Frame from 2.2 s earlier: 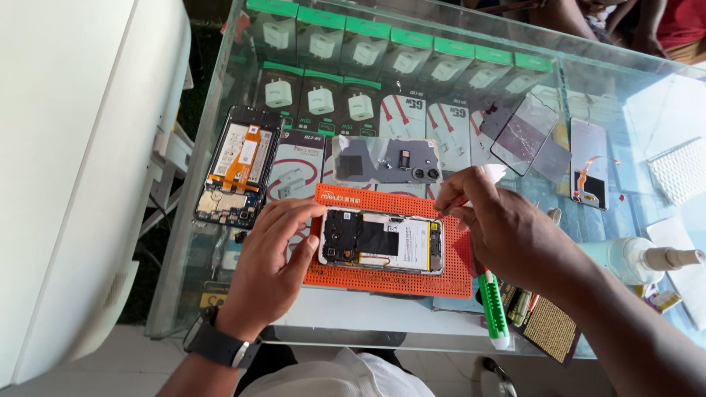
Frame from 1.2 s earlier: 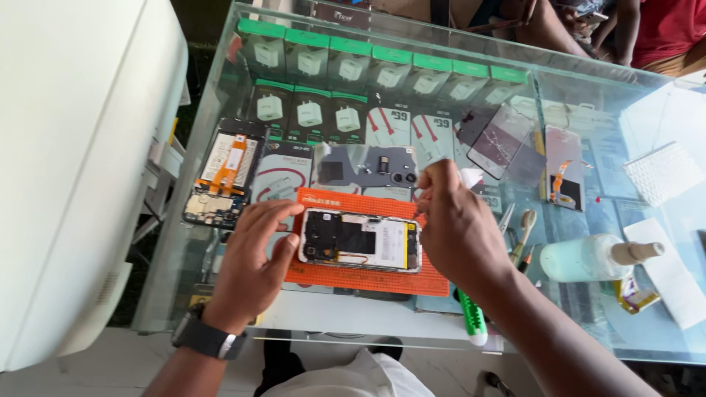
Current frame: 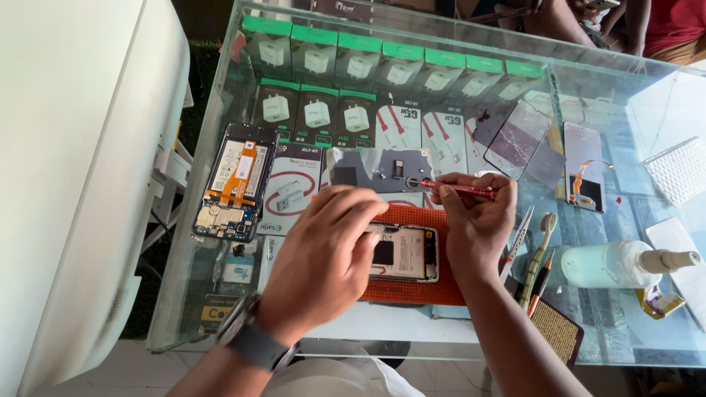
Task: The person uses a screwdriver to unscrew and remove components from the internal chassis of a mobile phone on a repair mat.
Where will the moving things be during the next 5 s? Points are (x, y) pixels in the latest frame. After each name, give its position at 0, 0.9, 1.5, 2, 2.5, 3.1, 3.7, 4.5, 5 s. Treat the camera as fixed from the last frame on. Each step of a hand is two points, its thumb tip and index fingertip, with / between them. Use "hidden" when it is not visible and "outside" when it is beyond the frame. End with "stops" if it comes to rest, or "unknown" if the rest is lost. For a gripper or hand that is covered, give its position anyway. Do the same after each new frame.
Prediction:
red precision screwdriver: (455, 189) (474, 199) (492, 240) (486, 235) (485, 236) (483, 239) (479, 243) (474, 229) (454, 207)
left hand: (368, 235)/(375, 211) (361, 255)/(365, 222) (418, 307)/(426, 268) (418, 306)/(419, 272) (418, 305)/(423, 268) stops
right hand: (449, 189)/(476, 185) (469, 199)/(495, 200) (484, 237)/(511, 234) (480, 235)/(508, 232) (477, 238)/(507, 235) (476, 241)/(503, 237) (470, 245)/(498, 241) (460, 227)/(483, 218) (435, 214)/(460, 192)

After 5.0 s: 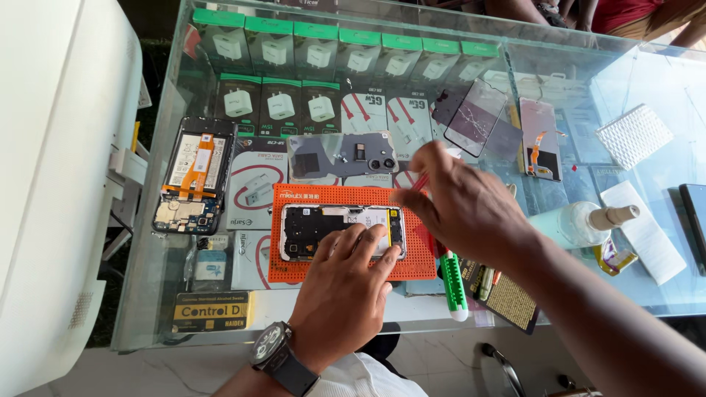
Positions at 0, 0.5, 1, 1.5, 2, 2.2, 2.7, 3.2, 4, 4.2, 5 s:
red precision screwdriver: (420, 184) (415, 188) (410, 191) (434, 160) (412, 160) (415, 158) (415, 159) (414, 162) (410, 162) (412, 162) (465, 239)
left hand: (389, 289)/(398, 248) (387, 289)/(394, 249) (384, 288)/(395, 250) (382, 284)/(390, 249) (389, 274)/(391, 240) (361, 211)/(363, 181) (385, 218)/(368, 175) (384, 215)/(355, 161) (378, 215)/(355, 159) (377, 217)/(355, 159) (388, 283)/(395, 254)
right hand: (403, 193)/(425, 169) (406, 174)/(430, 165) (404, 168)/(419, 163) (431, 158)/(455, 145) (406, 160)/(433, 152) (410, 159)/(438, 152) (409, 160)/(435, 153) (410, 163)/(435, 154) (407, 163)/(429, 154) (409, 162)/(433, 153) (462, 239)/(489, 231)

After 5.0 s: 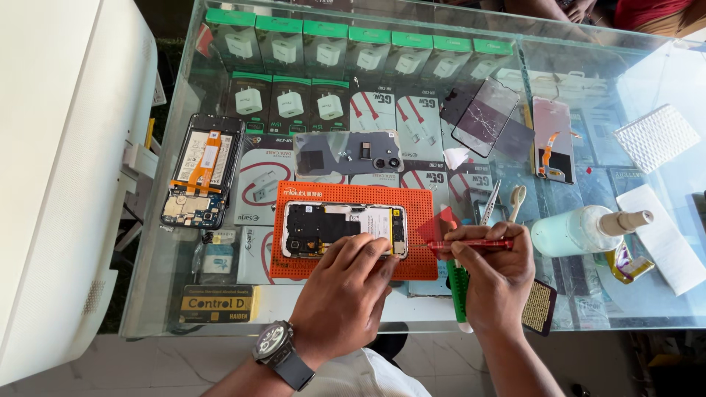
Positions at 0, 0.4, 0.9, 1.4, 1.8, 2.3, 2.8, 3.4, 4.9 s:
red precision screwdriver: (466, 244) (462, 247) (461, 247) (461, 250) (463, 255) (453, 254) (416, 238) (412, 241) (411, 242)
right hand: (462, 243)/(491, 236) (458, 248)/(484, 239) (454, 247)/(481, 240) (452, 250)/(481, 242) (453, 255)/(482, 245) (442, 253)/(462, 245) (403, 253)/(421, 222) (403, 262)/(420, 226) (401, 255)/(417, 222)

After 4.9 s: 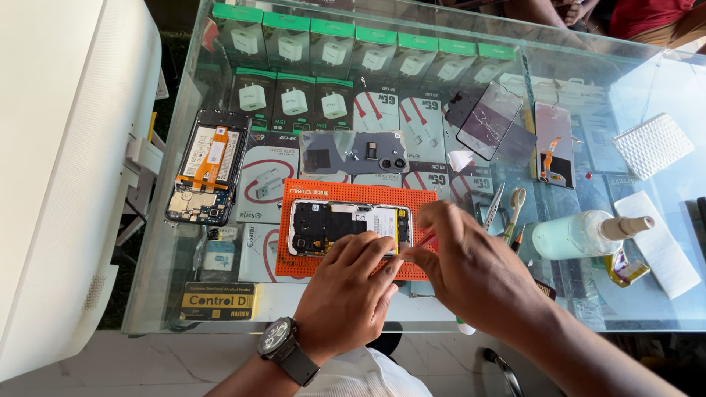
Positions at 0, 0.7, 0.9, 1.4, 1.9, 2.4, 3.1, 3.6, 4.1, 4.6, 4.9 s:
red precision screwdriver: (422, 240) (457, 210) (437, 172) (402, 153) (408, 155) (470, 219) (466, 234) (464, 234) stops
left hand: (393, 290)/(397, 259) (393, 293)/(399, 258) (393, 293)/(397, 266) (391, 290)/(394, 265) (391, 290)/(394, 265) (392, 291)/(398, 262) (396, 290)/(401, 259) (398, 291)/(401, 260) (408, 277)/(409, 233) (406, 277)/(406, 235) (405, 286)/(403, 243)
right hand: (413, 253)/(430, 221) (444, 213)/(462, 201) (432, 171)/(459, 162) (395, 154)/(422, 141) (404, 155)/(428, 144) (459, 221)/(491, 212) (460, 233)/(489, 227) (459, 235)/(489, 229) (456, 233)/(488, 227) (458, 234)/(488, 228) (446, 233)/(472, 227)

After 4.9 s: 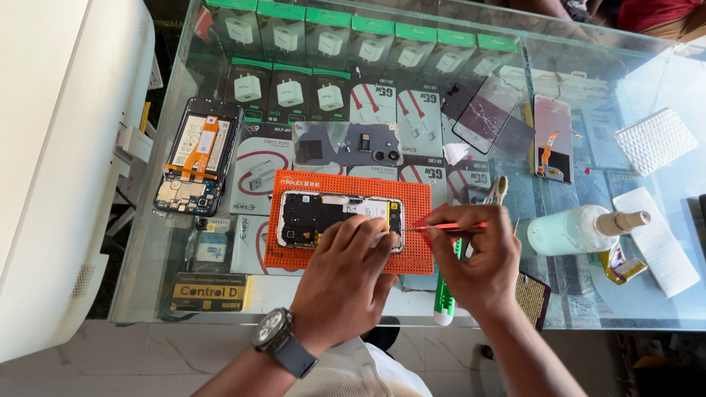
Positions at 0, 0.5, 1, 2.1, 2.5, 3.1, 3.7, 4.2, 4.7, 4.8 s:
red precision screwdriver: (448, 226) (430, 223) (411, 220) (397, 148) (389, 145) (411, 149) (453, 220) stops
left hand: (393, 279)/(393, 236) (369, 283)/(366, 241) (370, 277)/(368, 238) (379, 283)/(378, 247) (378, 283)/(379, 247) (379, 284)/(379, 246) (380, 286)/(386, 252) stops
right hand: (436, 226)/(461, 220) (413, 231)/(398, 215) (400, 229)/(408, 205) (390, 148)/(418, 136) (385, 146)/(411, 135) (404, 150)/(436, 139) (447, 221)/(476, 214) stops

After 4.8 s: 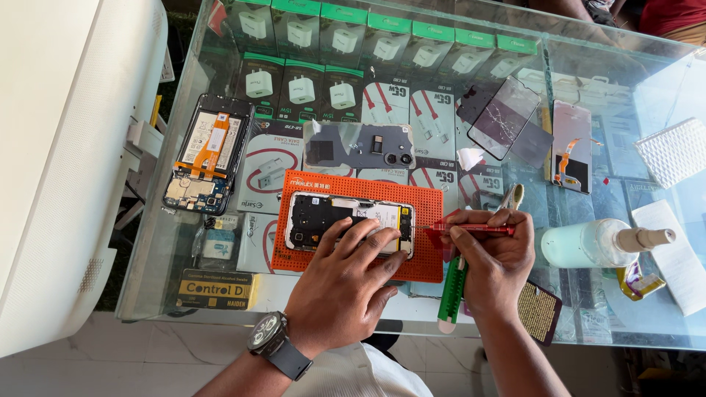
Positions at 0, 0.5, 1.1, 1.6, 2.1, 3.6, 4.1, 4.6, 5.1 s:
red precision screwdriver: (468, 227) (433, 206) (431, 200) (433, 198) (434, 160) (468, 188) (469, 226) stops
right hand: (460, 229)/(492, 224) (411, 209)/(437, 185) (412, 215)/(436, 177) (415, 212)/(438, 182) (424, 156)/(448, 147) (453, 189)/(489, 185) (461, 227)/(493, 227) stops

